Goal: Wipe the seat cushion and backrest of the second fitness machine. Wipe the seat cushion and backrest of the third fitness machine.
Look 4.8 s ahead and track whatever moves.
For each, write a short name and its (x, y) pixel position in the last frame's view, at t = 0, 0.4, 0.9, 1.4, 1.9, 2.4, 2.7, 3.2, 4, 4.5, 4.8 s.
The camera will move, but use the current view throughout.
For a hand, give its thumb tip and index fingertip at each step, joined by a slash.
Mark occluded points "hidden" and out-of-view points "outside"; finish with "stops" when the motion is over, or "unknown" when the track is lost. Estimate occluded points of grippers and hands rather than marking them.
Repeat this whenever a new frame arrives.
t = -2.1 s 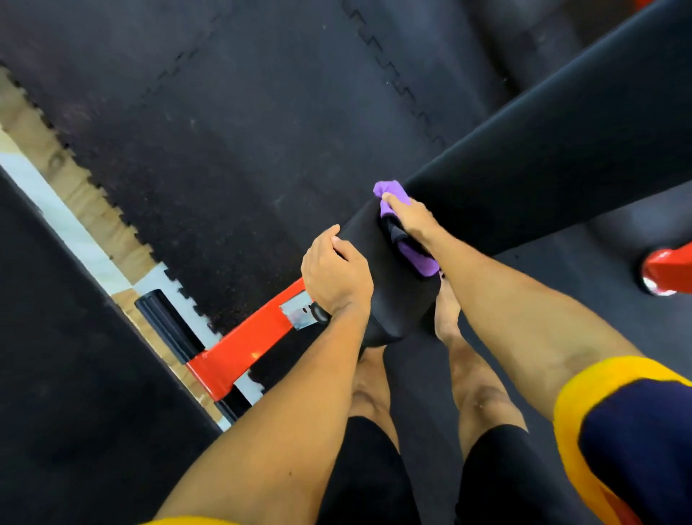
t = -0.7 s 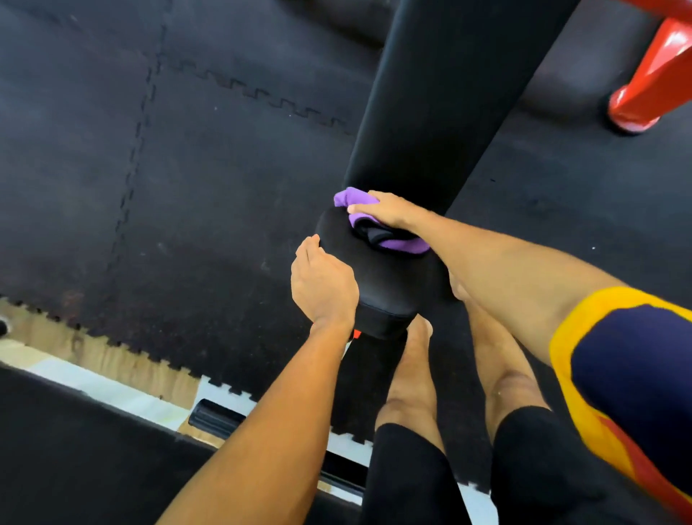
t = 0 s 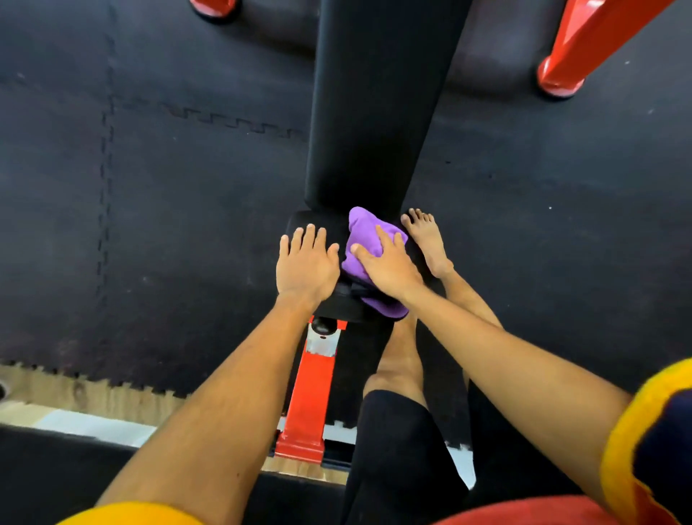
purple and black cleaning cloth: (371, 254) (392, 239) (360, 275) (312, 275) (330, 293) (381, 326) (503, 373) outside outside outside outside
left hand: (330, 245)/(316, 228) (331, 246)/(319, 227) (293, 265)/(286, 249) (259, 275)/(272, 264) (294, 303)/(281, 288) (334, 324)/(333, 308) (450, 312)/(456, 314) outside outside outside outside
right hand: (353, 241)/(374, 227) (394, 230)/(406, 227) (321, 297)/(361, 268) (308, 311)/(289, 269) (354, 333)/(330, 281) (416, 360)/(394, 304) (527, 444)/(527, 355) outside outside outside outside

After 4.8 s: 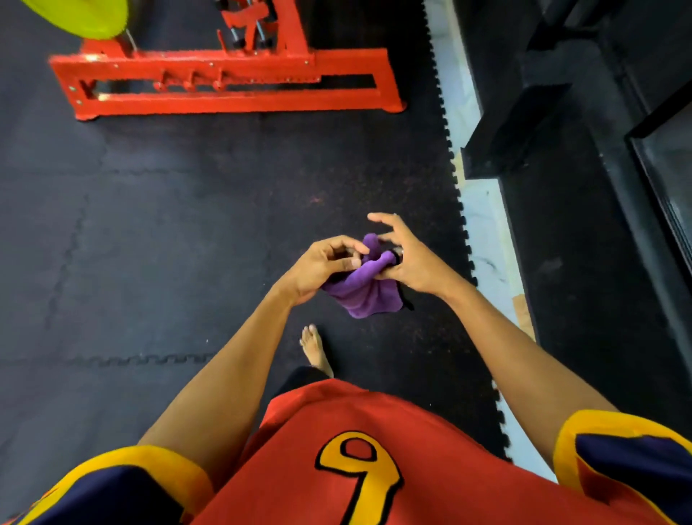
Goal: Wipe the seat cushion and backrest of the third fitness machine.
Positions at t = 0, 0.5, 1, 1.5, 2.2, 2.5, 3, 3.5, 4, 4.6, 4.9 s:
purple and black cleaning cloth: (365, 284) (405, 136) (434, 39) outside outside outside outside outside outside outside outside
left hand: (359, 261)/(365, 251) (376, 148)/(378, 134) (416, 28)/(418, 12) outside outside outside outside outside outside outside outside
right hand: (374, 271)/(367, 224) (414, 133)/(419, 118) (454, 36)/(459, 20) outside outside outside outside outside outside outside outside

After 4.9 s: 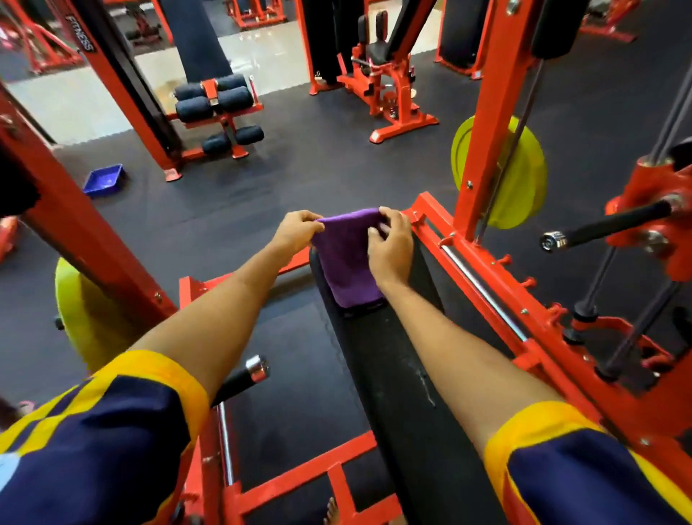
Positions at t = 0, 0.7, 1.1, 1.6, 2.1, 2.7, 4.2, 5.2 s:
purple and black cleaning cloth: (353, 258) (390, 234) (375, 238) (378, 235) (378, 236) (380, 233) (382, 268) (343, 272)
left hand: (318, 233)/(324, 229) (314, 228)/(333, 230) (315, 232)/(328, 232) (316, 232)/(328, 230) (318, 231)/(328, 229) (334, 227)/(335, 234) (358, 224)/(359, 222) (341, 231)/(350, 222)
right hand: (373, 235)/(378, 216) (369, 223)/(376, 206) (355, 224)/(366, 214) (366, 211)/(374, 215) (363, 209)/(372, 215) (369, 220)/(379, 211) (357, 265)/(369, 242) (316, 277)/(356, 249)

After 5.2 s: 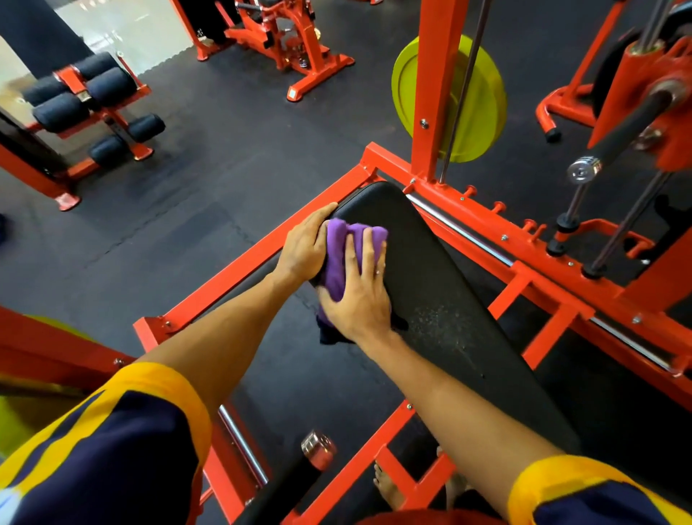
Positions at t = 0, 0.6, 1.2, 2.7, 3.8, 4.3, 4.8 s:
purple and black cleaning cloth: (348, 271) (351, 293) (400, 281) (454, 301) (464, 318) (441, 337) (422, 363)
left hand: (328, 222)/(332, 207) (327, 222)/(332, 207) (330, 224)/(332, 204) (416, 270)/(424, 236) (416, 269)/(421, 238) (397, 294)/(406, 261) (393, 291)/(405, 260)
right hand: (319, 287)/(355, 239) (328, 314)/(357, 267) (381, 279)/(410, 249) (463, 263)/(460, 260) (450, 312)/(480, 293) (433, 327)/(461, 306) (386, 403)/(433, 337)

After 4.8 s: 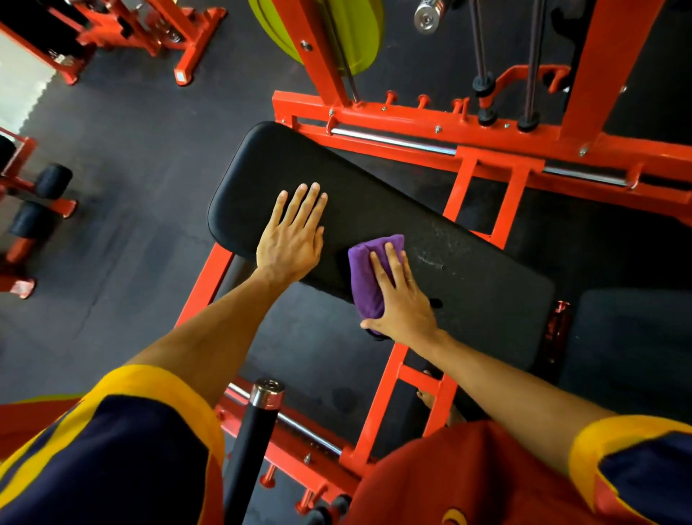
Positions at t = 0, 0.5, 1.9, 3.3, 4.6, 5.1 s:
purple and black cleaning cloth: (376, 279) (365, 279) (391, 284) (446, 259) (421, 219) (452, 235)
left hand: (319, 227)/(318, 192) (316, 225)/(316, 192) (316, 224)/(317, 191) (398, 225)/(401, 195) stops
right hand: (360, 328)/(375, 252) (358, 318)/(372, 260) (360, 296)/(400, 254) (424, 251)/(452, 229) (411, 202)/(414, 188) (438, 229)/(446, 217)

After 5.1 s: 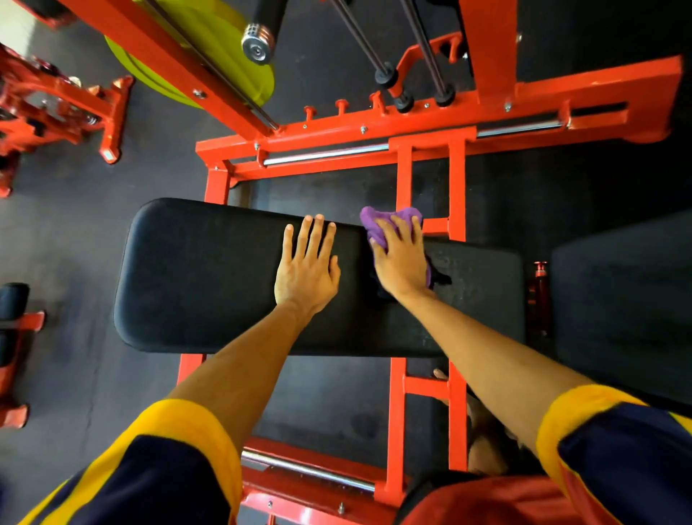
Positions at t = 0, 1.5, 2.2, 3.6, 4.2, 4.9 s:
purple and black cleaning cloth: (394, 246) (402, 323) (403, 302) (476, 281) (450, 257) (482, 264)
left hand: (333, 257)/(325, 223) (364, 313)/(354, 278) (361, 314)/(353, 278) (420, 266)/(411, 235) stops
right hand: (376, 246)/(382, 228) (381, 369)/(397, 305) (405, 323)/(410, 285) (459, 280)/(480, 259) (446, 245)/(447, 228) (473, 233)/(470, 238)

